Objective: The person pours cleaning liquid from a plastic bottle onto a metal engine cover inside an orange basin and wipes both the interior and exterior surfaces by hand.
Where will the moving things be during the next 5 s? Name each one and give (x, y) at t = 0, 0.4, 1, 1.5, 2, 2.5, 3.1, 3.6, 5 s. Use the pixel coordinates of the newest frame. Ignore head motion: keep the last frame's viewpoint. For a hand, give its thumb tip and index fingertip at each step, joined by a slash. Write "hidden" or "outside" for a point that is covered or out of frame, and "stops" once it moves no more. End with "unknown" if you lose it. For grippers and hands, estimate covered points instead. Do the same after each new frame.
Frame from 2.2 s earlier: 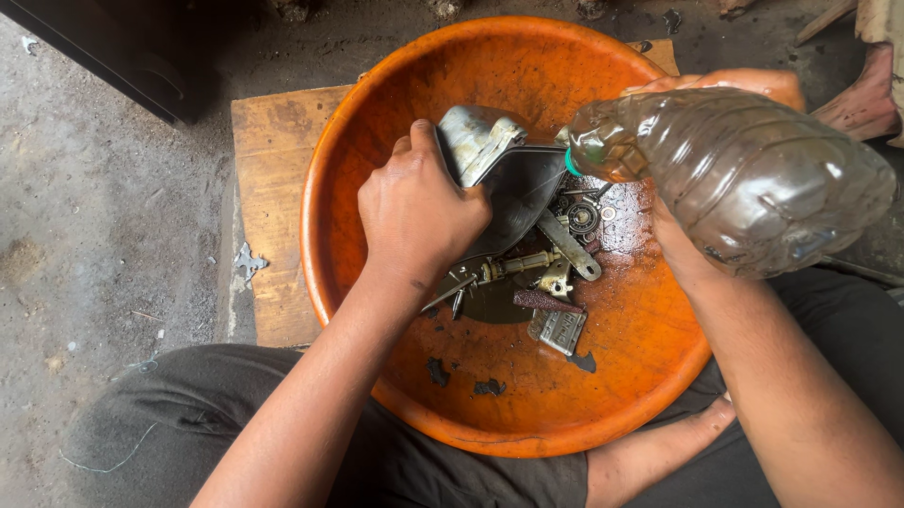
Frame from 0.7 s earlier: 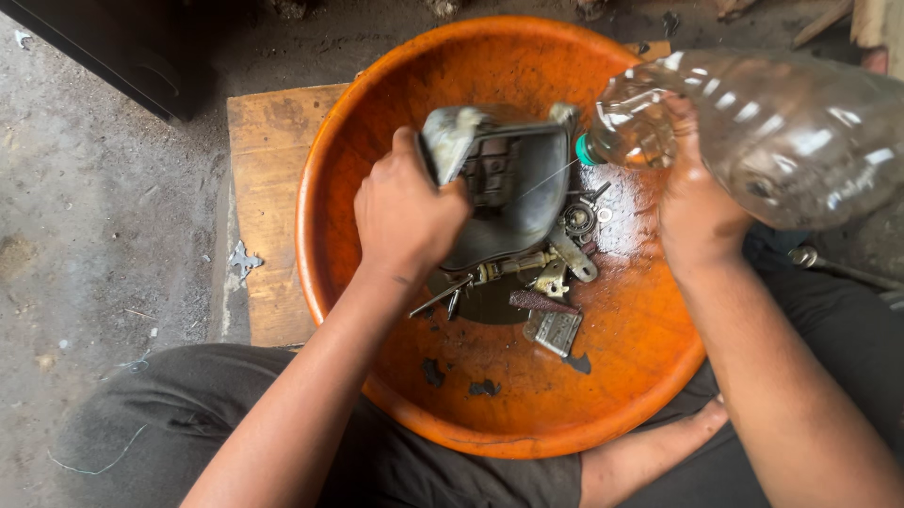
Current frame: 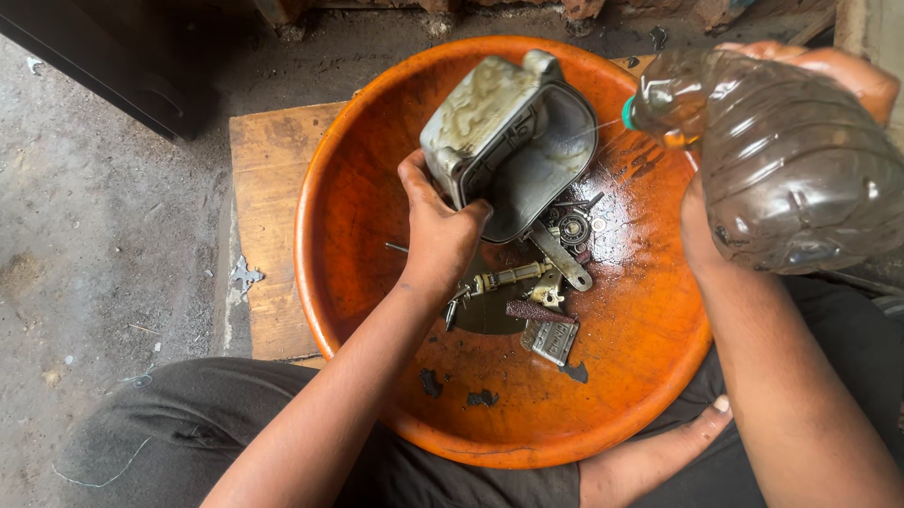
gray metal engine cover: (508, 144) (513, 145) (516, 144) (518, 144) (513, 140) (512, 140) (517, 143) (516, 143) (502, 165)
clear plastic bottle with green cap: (777, 148) (785, 128) (763, 94) (759, 133) (753, 124) (757, 85) (755, 87) (753, 95) (719, 105)
left hand: (483, 204)/(433, 151) (488, 205)/(440, 152) (484, 203)/(439, 149) (489, 202)/(443, 146) (485, 200)/(438, 145) (487, 198)/(436, 145) (490, 201)/(441, 148) (490, 201)/(440, 148) (465, 210)/(447, 186)
right hand: (723, 149)/(703, 129) (743, 117)/(718, 113) (728, 77)/(782, 58) (739, 105)/(745, 87) (706, 119)/(697, 111) (721, 89)/(799, 53) (745, 92)/(775, 60) (708, 85)/(763, 60) (640, 112)/(654, 80)

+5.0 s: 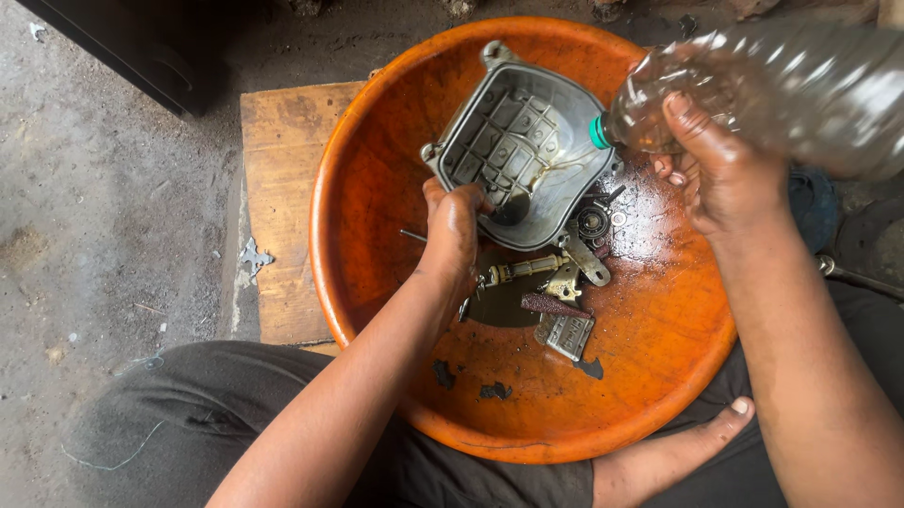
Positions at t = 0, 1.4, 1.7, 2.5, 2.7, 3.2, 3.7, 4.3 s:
gray metal engine cover: (523, 152) (523, 128) (524, 129) (521, 124) (521, 124) (517, 116) stops
clear plastic bottle with green cap: (763, 96) (773, 124) (762, 136) (779, 100) (766, 96) (753, 97) (758, 101) (738, 106)
left hand: (482, 199)/(464, 173) (494, 189)/(447, 133) (502, 185)/(449, 133) (502, 180)/(445, 128) (502, 178)/(445, 128) (496, 176)/(442, 122) stops
right hand: (677, 101)/(692, 67) (683, 91)/(701, 78) (693, 90)/(708, 78) (693, 94)/(724, 77) (690, 93)/(707, 65) (679, 93)/(691, 76) (684, 96)/(697, 76) (653, 105)/(670, 87)

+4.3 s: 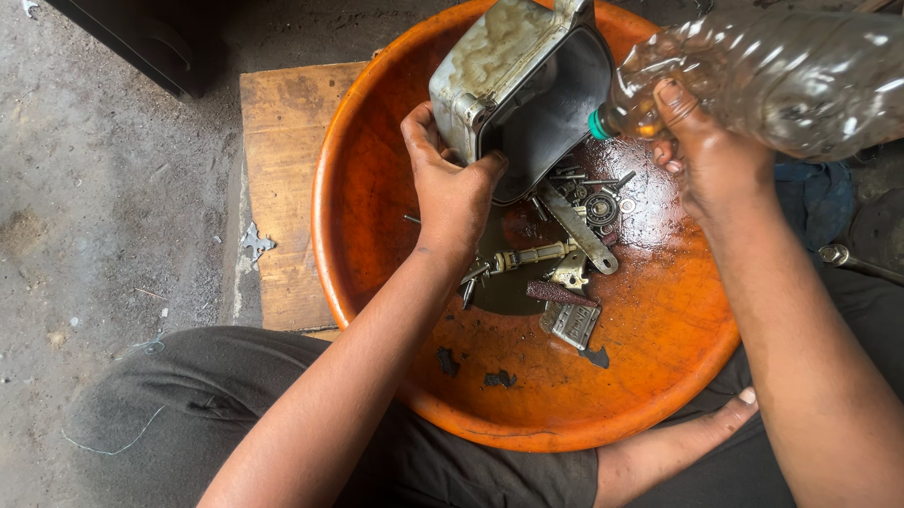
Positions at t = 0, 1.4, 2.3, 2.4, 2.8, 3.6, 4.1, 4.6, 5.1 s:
gray metal engine cover: (523, 95) (509, 85) (505, 94) (511, 96) (530, 143) (487, 157) (503, 159) (504, 113) (503, 112)
clear plastic bottle with green cap: (756, 85) (686, 131) (756, 50) (759, 66) (777, 48) (696, 78) (733, 79) (670, 164) (690, 161)
left hand: (499, 157)/(443, 103) (486, 153)/(431, 103) (468, 156)/(429, 112) (468, 156)/(442, 124) (492, 128)/(458, 150) (451, 132)/(409, 60) (453, 169)/(436, 98) (446, 128)/(411, 65) (441, 118)/(415, 69)
right hand: (665, 85)/(683, 66) (615, 117)/(612, 120) (665, 92)/(642, 95) (696, 86)/(653, 88) (724, 93)/(695, 91) (640, 122)/(624, 103) (668, 111)/(660, 107) (593, 139)/(602, 109) (608, 132)/(616, 101)

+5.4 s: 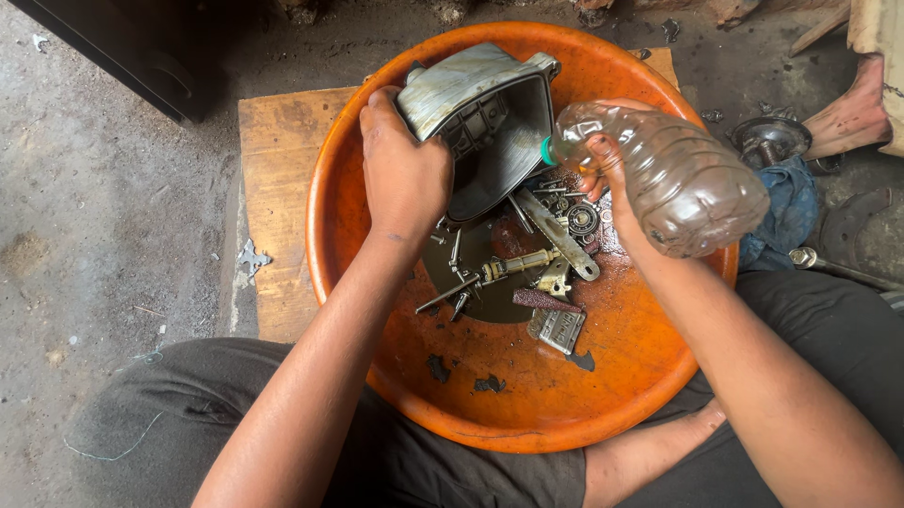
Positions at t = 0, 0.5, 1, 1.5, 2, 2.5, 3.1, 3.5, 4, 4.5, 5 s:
gray metal engine cover: (480, 128) (484, 135) (477, 153) (479, 151) (481, 151) (481, 151) (484, 149) (485, 148) (485, 146) (481, 147) (477, 179)
clear plastic bottle with green cap: (661, 172) (697, 157) (650, 184) (653, 189) (649, 182) (651, 184) (656, 180) (655, 182) (628, 193) (654, 170) (736, 114)
left hand: (428, 137)/(402, 95) (434, 137)/(399, 95) (430, 143)/(397, 110) (430, 141)/(396, 98) (431, 137)/(386, 96) (429, 136)/(388, 100) (432, 138)/(393, 100) (435, 137)/(388, 98) (435, 137)/(390, 99) (431, 129)/(390, 102) (432, 135)/(379, 61)
right hand: (589, 143)/(593, 118) (630, 115)/(644, 84) (597, 136)/(597, 112) (594, 147)/(598, 118) (597, 137)/(599, 118) (605, 139)/(605, 116) (594, 147)/(585, 155) (584, 160)/(573, 169) (568, 170)/(561, 177) (577, 163)/(570, 151) (658, 115)/(657, 104)

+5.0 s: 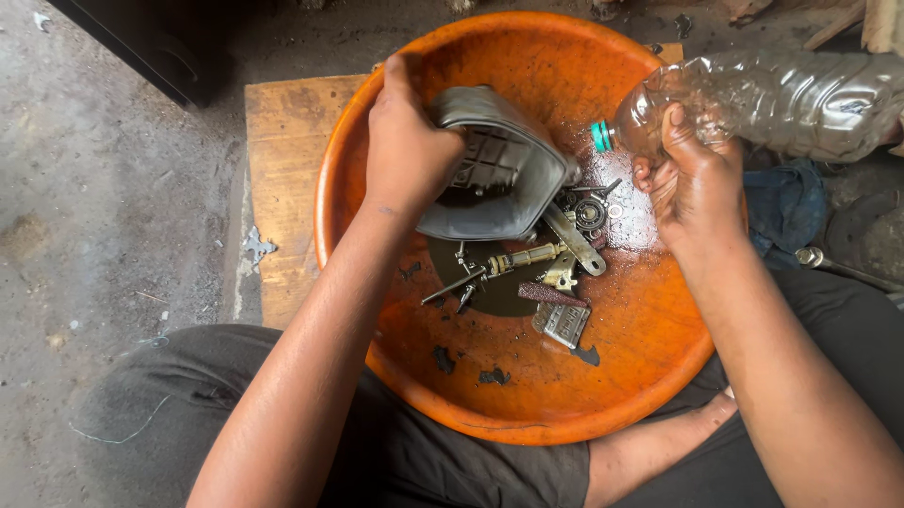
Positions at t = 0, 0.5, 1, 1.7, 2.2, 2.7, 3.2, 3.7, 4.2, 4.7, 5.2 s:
gray metal engine cover: (489, 167) (490, 166) (485, 169) (492, 178) (490, 177) (486, 180) (485, 176) (464, 180) (497, 173) stops
clear plastic bottle with green cap: (751, 107) (762, 109) (665, 175) (661, 181) (645, 170) (645, 167) (639, 161) (621, 166) (605, 169) (606, 156) (601, 164)
left hand: (444, 121)/(394, 43) (449, 124)/(432, 99) (462, 123)/(469, 93) (470, 123)/(466, 103) (470, 126)/(469, 109) (469, 130)/(466, 111) (468, 125)/(464, 103) (443, 117)/(444, 94) (486, 113)/(485, 90) (481, 113)/(478, 89) (484, 115)/(484, 82)
right hand: (674, 107)/(672, 96) (683, 108)/(678, 95) (584, 144)/(573, 150) (579, 151)/(584, 129) (573, 142)/(572, 136) (573, 141)/(574, 134) (570, 138)/(571, 143) (565, 134)/(566, 135) (546, 145)/(546, 131) (555, 150)/(557, 125) (547, 146)/(553, 121)

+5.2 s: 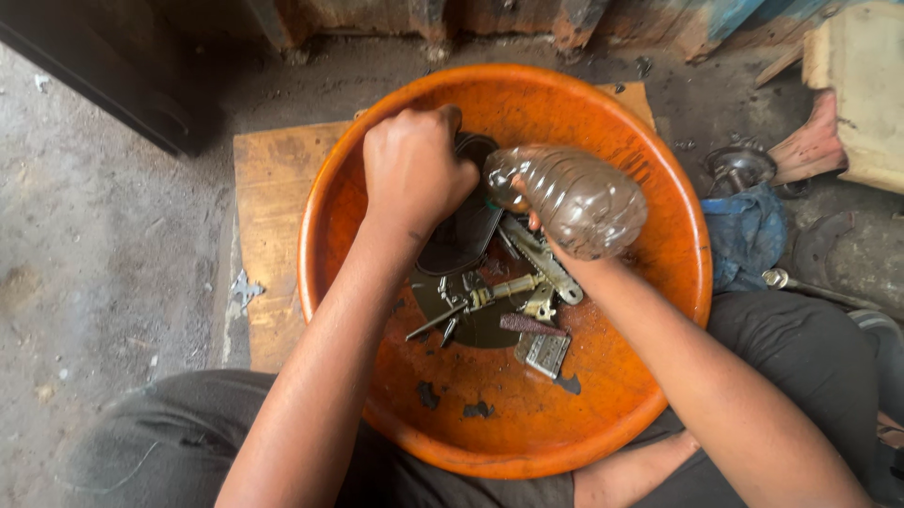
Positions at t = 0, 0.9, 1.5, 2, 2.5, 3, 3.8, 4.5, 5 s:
clear plastic bottle with green cap: (568, 196) (626, 177) (641, 155) (627, 162) (646, 175) (624, 200) (618, 170) (591, 193) (576, 210)
left hand: (453, 157)/(452, 128) (452, 152)/(448, 132) (447, 155)/(448, 133) (450, 154)/(449, 134) (450, 156)/(449, 130) (450, 157)/(439, 149) (436, 155)/(422, 146) (443, 153)/(434, 146) (451, 157)/(441, 146)
right hand: (517, 181)/(521, 158) (560, 149)/(572, 134) (572, 141)/(576, 133) (556, 159)/(561, 152) (582, 143)/(576, 133) (570, 147)/(572, 131) (551, 162)/(552, 151) (531, 158)/(536, 137) (519, 179)/(523, 151)

